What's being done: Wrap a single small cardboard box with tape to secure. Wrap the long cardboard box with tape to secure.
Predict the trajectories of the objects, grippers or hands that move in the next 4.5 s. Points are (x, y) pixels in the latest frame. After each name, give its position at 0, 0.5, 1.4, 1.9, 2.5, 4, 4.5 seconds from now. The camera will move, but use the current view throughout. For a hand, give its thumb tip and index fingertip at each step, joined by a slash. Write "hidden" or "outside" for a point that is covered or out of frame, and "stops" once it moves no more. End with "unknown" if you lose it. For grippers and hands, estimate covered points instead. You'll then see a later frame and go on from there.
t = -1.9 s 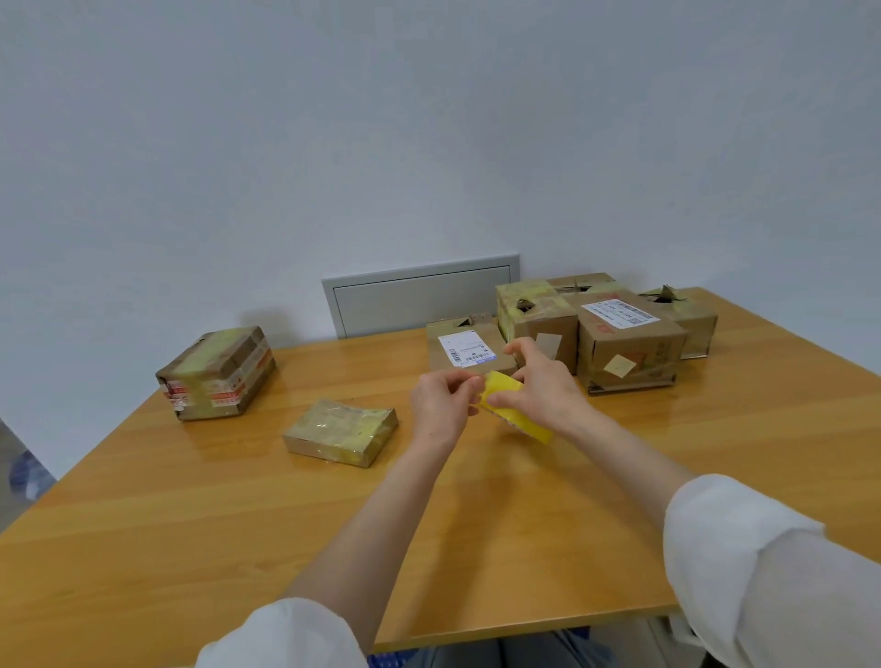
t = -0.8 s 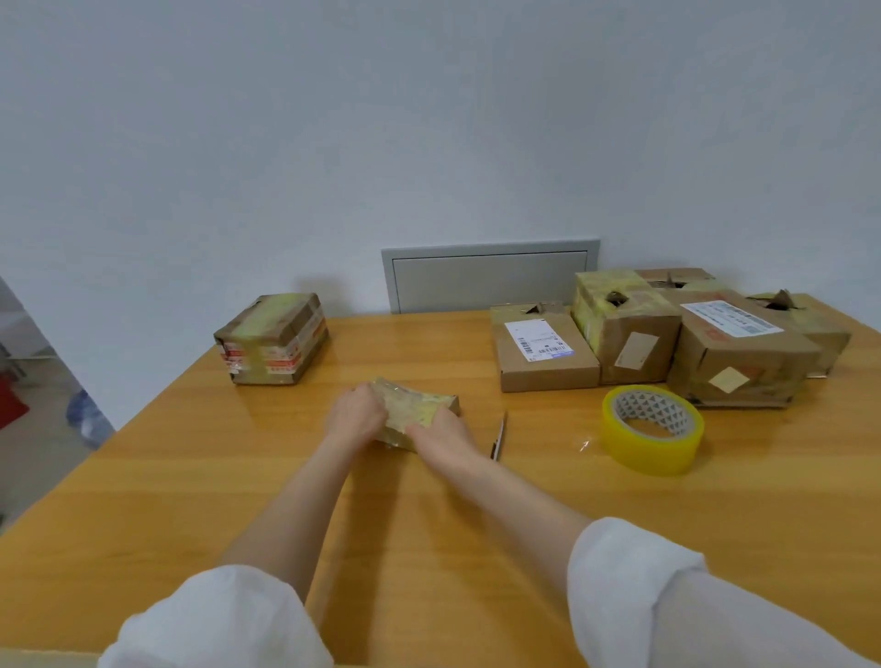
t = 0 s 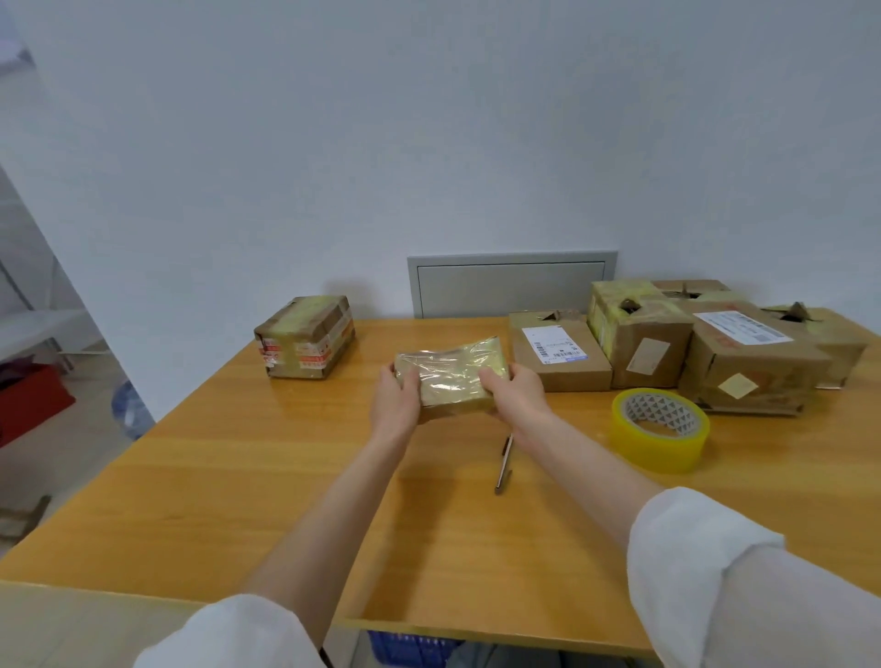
small tape-wrapped cardboard box: (453, 377) (476, 395) (392, 340) (368, 340) (361, 346) stops
long flat cardboard box with shipping label: (559, 351) (559, 351) (559, 351) (559, 351) (559, 351) (557, 347) (536, 350)
left hand: (415, 363)/(399, 360) (447, 361)/(432, 371) (374, 340)/(364, 333) (370, 357)/(367, 360) (439, 358)/(436, 345) (558, 380)/(556, 371) (508, 367)/(498, 372)
right hand: (478, 370)/(482, 368) (489, 372)/(522, 373) (402, 351)/(420, 341) (385, 352)/(380, 348) (465, 354)/(459, 344) (591, 381)/(602, 363) (552, 373)/(571, 357)

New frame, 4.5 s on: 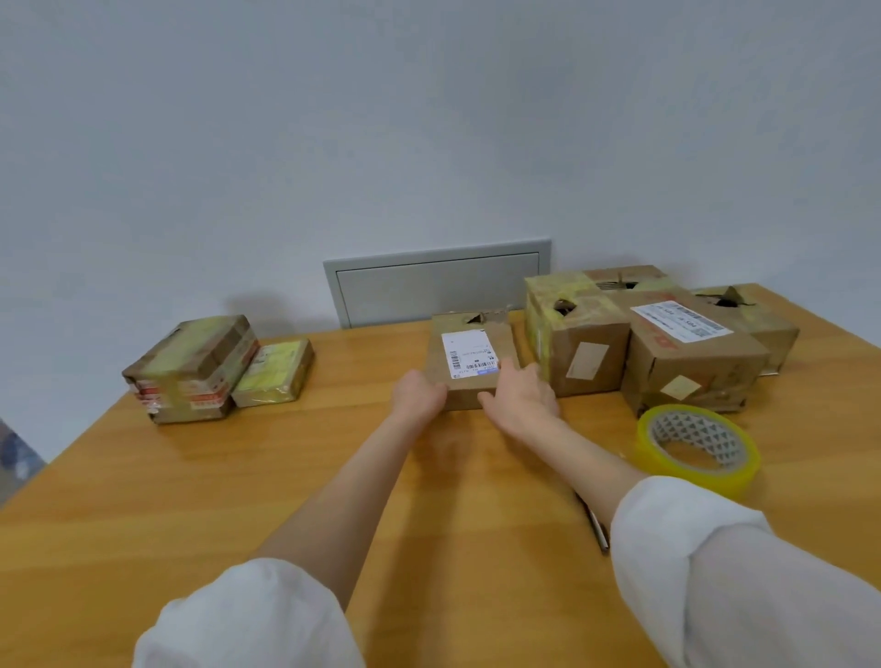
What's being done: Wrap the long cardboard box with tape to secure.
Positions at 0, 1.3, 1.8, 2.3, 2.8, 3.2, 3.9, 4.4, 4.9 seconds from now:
long flat cardboard box with shipping label: (472, 358) (416, 479) (374, 509) (375, 466) stops
left hand: (437, 387)/(428, 391) (338, 444)/(316, 446) (405, 482)/(373, 457) (444, 506)/(417, 464) (366, 491)/(406, 467) (460, 521)/(438, 442) (462, 515)/(447, 434) (466, 518)/(448, 430) (465, 496)/(438, 427)
right hand: (485, 390)/(506, 368) (414, 485)/(438, 447) (457, 488)/(438, 436) (451, 507)/(464, 465) (450, 450)/(449, 437) (471, 437)/(455, 434) (468, 439)/(456, 437) stops

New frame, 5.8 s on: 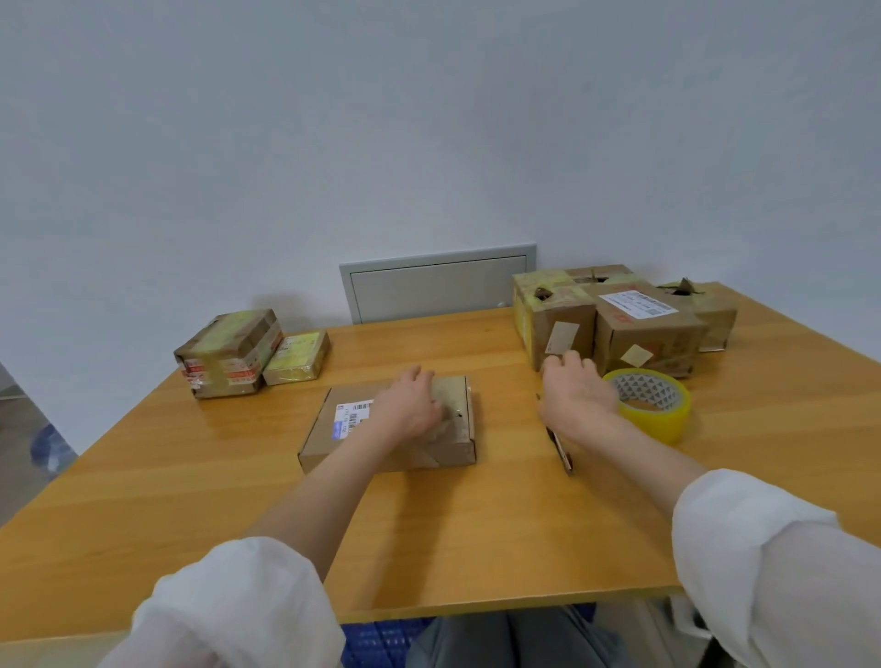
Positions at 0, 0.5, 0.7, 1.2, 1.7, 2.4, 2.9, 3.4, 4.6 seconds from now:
yellow tape roll: (648, 404) (570, 381) (513, 376) (505, 419) (481, 389) (480, 374) (462, 362) (449, 370) (489, 388)
long flat cardboard box with shipping label: (390, 424) (403, 423) (395, 442) (384, 467) (391, 462) stops
left hand: (438, 395)/(429, 364) (420, 397)/(418, 375) (402, 397)/(393, 393) (361, 421)/(333, 443) (417, 376)/(409, 366) (453, 332)/(451, 343) (427, 328)/(425, 331) (380, 343)/(380, 349) (337, 389)/(341, 397)
right hand: (548, 396)/(549, 364) (565, 354)/(564, 344) (495, 336)/(497, 330) (486, 361)/(491, 384) (480, 338)/(484, 353) (563, 421)/(554, 397) (435, 353)/(445, 359) (426, 342)/(443, 360) (439, 368)/(455, 366)

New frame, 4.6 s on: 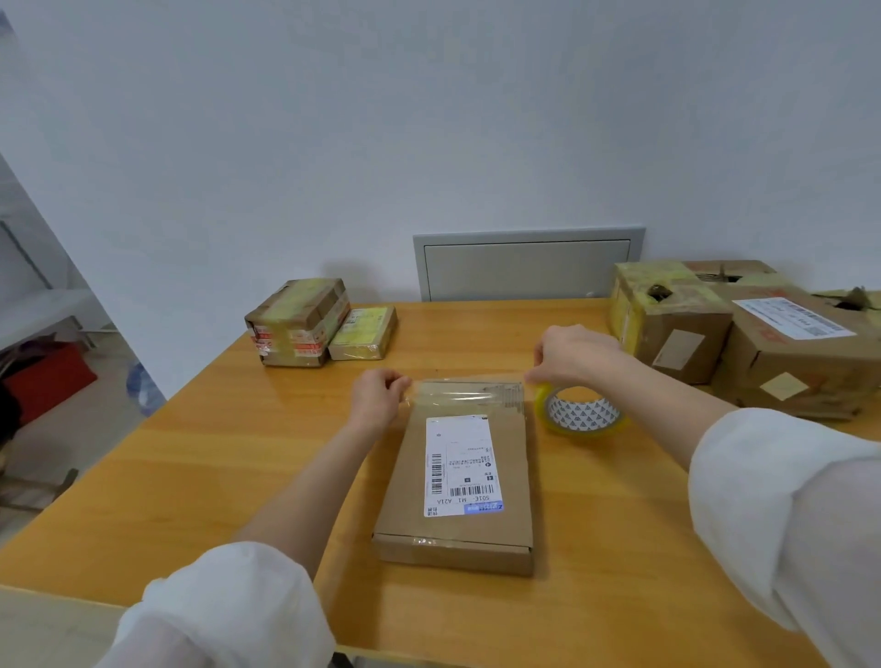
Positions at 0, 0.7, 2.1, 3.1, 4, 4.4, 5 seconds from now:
yellow tape roll: (581, 401) (580, 404) (584, 404) (558, 362) (494, 381) (533, 434) (515, 430)
long flat cardboard box with shipping label: (460, 475) (466, 479) (427, 443) (468, 421) (400, 464) stops
left hand: (405, 378)/(408, 387) (444, 391)/(430, 407) (390, 336)/(405, 359) (466, 364)/(472, 380) (433, 342)/(438, 328) (426, 341)/(433, 329) (429, 337)/(399, 337)
right hand: (522, 371)/(541, 369) (528, 378)/(528, 371) (556, 369)/(560, 373) (514, 305)/(535, 332) (489, 343)/(485, 358) (498, 384)/(521, 410) (491, 388)/(497, 401)

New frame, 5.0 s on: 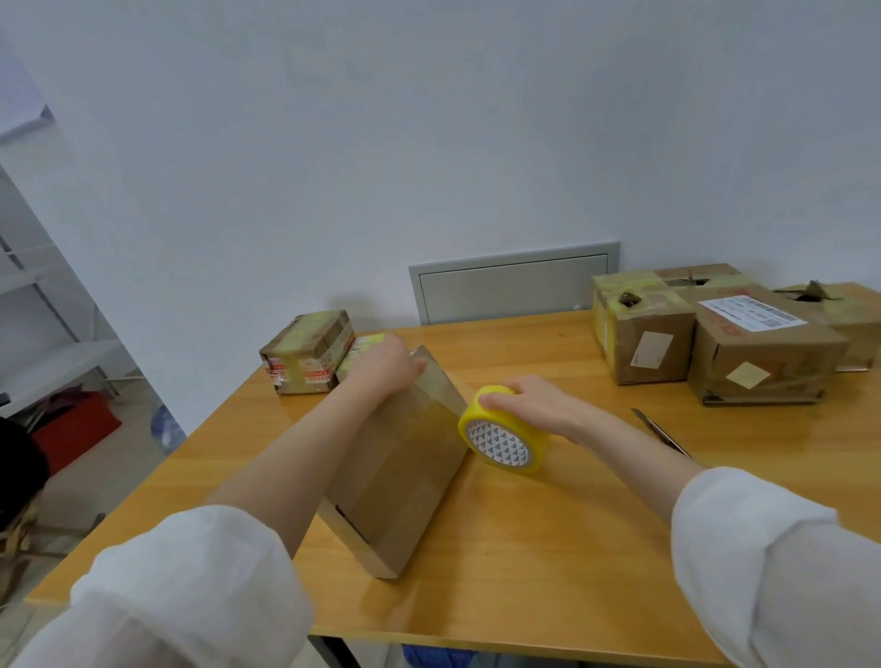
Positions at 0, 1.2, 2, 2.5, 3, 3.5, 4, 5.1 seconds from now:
yellow tape roll: (502, 431) (582, 388) (565, 402) (549, 386) (577, 414) (532, 395) (523, 386) (508, 426)
long flat cardboard box with shipping label: (396, 464) (432, 441) (439, 450) (427, 439) (416, 441) (451, 434) (420, 418) (420, 450)
left hand: (421, 354)/(396, 357) (412, 340)/(418, 360) (414, 358)/(423, 377) (412, 358)/(411, 374) (399, 358)/(404, 373) (454, 367)/(456, 377) (479, 349)/(469, 304) (477, 356)/(463, 333)
right hand: (477, 394)/(485, 407) (549, 345)/(556, 366) (538, 373)/(551, 390) (523, 355)/(531, 370) (539, 387)/(549, 400) (491, 353)/(505, 369) (475, 339)/(514, 368) (505, 405)/(503, 416)

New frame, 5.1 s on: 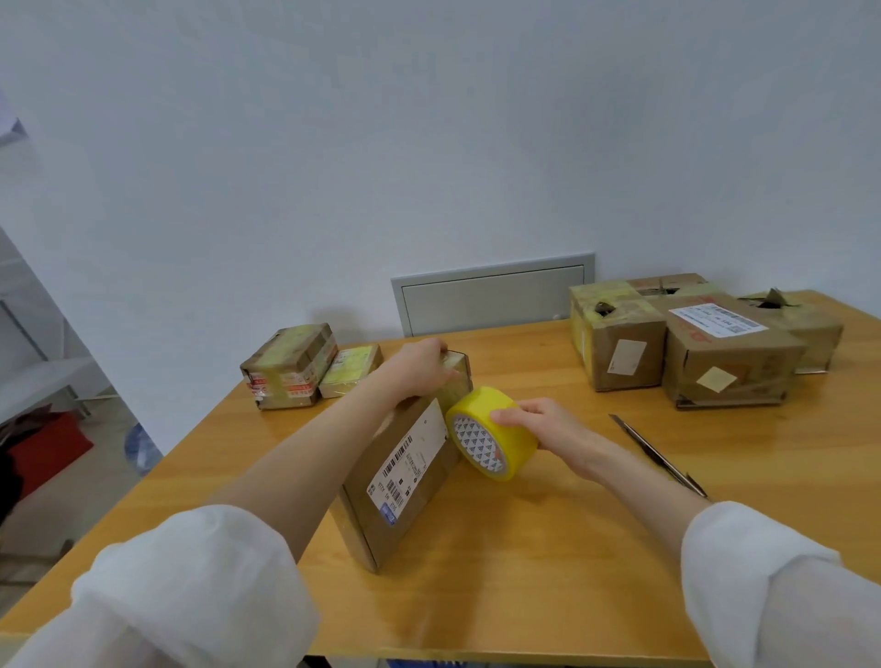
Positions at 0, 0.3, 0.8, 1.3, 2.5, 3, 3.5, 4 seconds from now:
yellow tape roll: (490, 434) (504, 370) (565, 397) (581, 403) (528, 440) (494, 357) (500, 349) (530, 421)
long flat cardboard box with shipping label: (403, 461) (429, 439) (439, 447) (447, 458) (427, 494) (420, 469) (413, 442) (409, 439)
left hand: (458, 366)/(444, 343) (442, 335)/(433, 323) (413, 353)/(413, 344) (408, 373)/(411, 363) (481, 476)/(466, 410) (450, 376)/(441, 346) (447, 379)/(443, 379) (439, 374)/(436, 377)
right hand: (487, 413)/(485, 424) (508, 340)/(508, 358) (538, 349)/(549, 378) (527, 366)/(556, 369) (489, 388)/(531, 380) (478, 300)/(491, 319) (490, 296)/(493, 319) (502, 369)/(518, 391)

